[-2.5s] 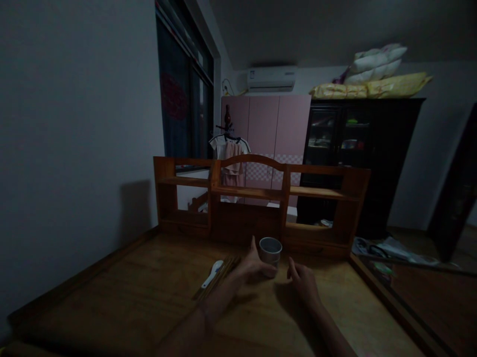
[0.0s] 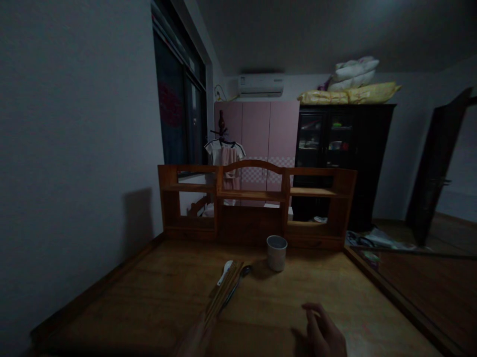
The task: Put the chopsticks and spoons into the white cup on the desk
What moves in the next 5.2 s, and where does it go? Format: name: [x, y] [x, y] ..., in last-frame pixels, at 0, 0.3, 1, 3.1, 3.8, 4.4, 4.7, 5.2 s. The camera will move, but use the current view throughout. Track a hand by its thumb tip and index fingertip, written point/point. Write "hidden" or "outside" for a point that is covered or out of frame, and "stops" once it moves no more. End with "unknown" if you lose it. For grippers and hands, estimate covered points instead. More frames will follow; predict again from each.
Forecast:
bunch of wooden chopsticks: hidden hidden [248, 266] hidden [254, 275] [240, 273] [245, 279] [243, 282]
right hand: [315, 310]/[305, 311] [308, 311]/[302, 313] [299, 311]/[298, 315] [300, 311]/[297, 308] [256, 265]/[257, 271] [262, 262]/[258, 265] [258, 264]/[254, 264] [263, 247]/[259, 242]

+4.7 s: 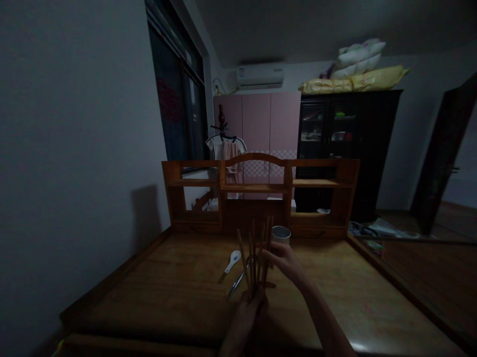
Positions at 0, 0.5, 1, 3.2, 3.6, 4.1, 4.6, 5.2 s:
bunch of wooden chopsticks: [251, 264] [249, 267] [249, 270] hidden [234, 276] [230, 282] stops
pair of wooden chopsticks: [267, 256] [270, 256] [267, 259] [308, 245] [285, 253] [277, 267] [278, 273] [276, 272]
right hand: [263, 250]/[259, 251] [267, 234]/[263, 230] [263, 231]/[258, 230] [299, 208]/[298, 212] [276, 229]/[279, 236] [275, 241]/[269, 230] [278, 250]/[276, 249] [274, 256]/[272, 255]

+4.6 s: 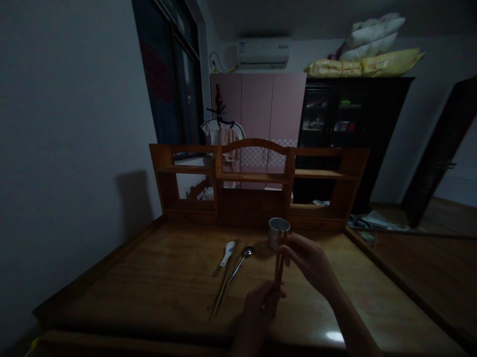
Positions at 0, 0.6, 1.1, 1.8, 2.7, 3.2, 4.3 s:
left hand: [280, 291]/[284, 286] [280, 291]/[283, 293] [278, 292]/[287, 297] [279, 295]/[283, 295] [282, 293]/[285, 290] [283, 290]/[286, 289] [281, 295]/[283, 291]
right hand: [281, 249]/[278, 246] [277, 255]/[274, 253] [283, 260]/[283, 260] [281, 259]/[279, 262] [281, 256]/[281, 259] [286, 252]/[285, 253] [276, 260]/[278, 262]

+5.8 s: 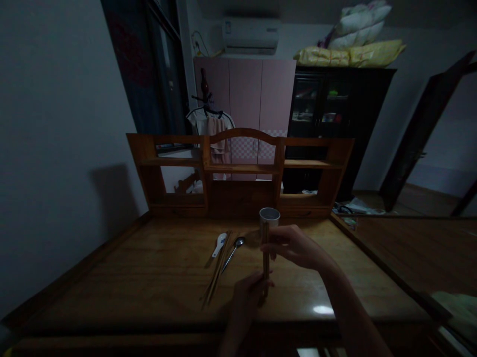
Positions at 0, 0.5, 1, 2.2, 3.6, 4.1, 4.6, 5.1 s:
pair of wooden chopsticks: [266, 261] [267, 260] [265, 261] [267, 261] [267, 206] stops
left hand: [270, 280]/[272, 277] [273, 285]/[276, 279] [273, 285]/[275, 280] [275, 287]/[277, 281] [272, 282]/[276, 290] stops
right hand: [264, 249]/[266, 252] [266, 246]/[266, 248] [262, 247]/[264, 250] [268, 250]/[266, 250] [266, 197]/[270, 200] stops

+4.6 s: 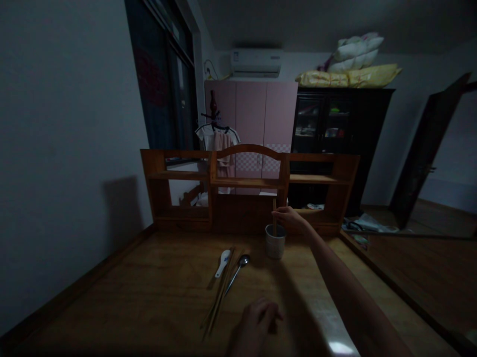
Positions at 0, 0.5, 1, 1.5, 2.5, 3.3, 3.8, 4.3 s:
pair of wooden chopsticks: hidden hidden hidden hidden [224, 266] [285, 280] [292, 285] [289, 285]
left hand: [275, 302]/[281, 321] [274, 301]/[281, 320] [264, 292]/[267, 295] unknown
right hand: [273, 213]/[277, 218] [273, 215]/[277, 219] [304, 219]/[296, 218] [314, 304]/[311, 315] [323, 289]/[318, 306] [307, 283]/[300, 273] [297, 271]/[287, 262] [290, 271]/[286, 274]

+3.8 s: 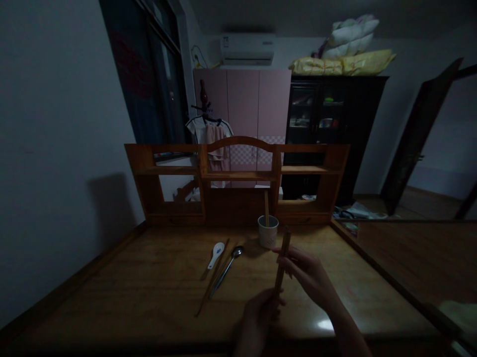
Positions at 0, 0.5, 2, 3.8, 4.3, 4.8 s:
right hand: [283, 259]/[275, 252] [276, 259]/[273, 262] [271, 257]/[271, 263] [277, 268]/[274, 270] stops

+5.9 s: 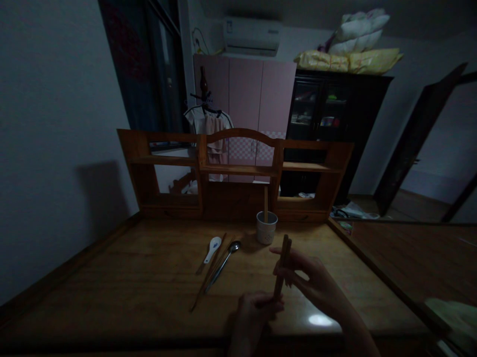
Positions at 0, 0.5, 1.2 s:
right hand: [281, 271]/[273, 251] [288, 266]/[284, 268] [279, 271]/[278, 272]

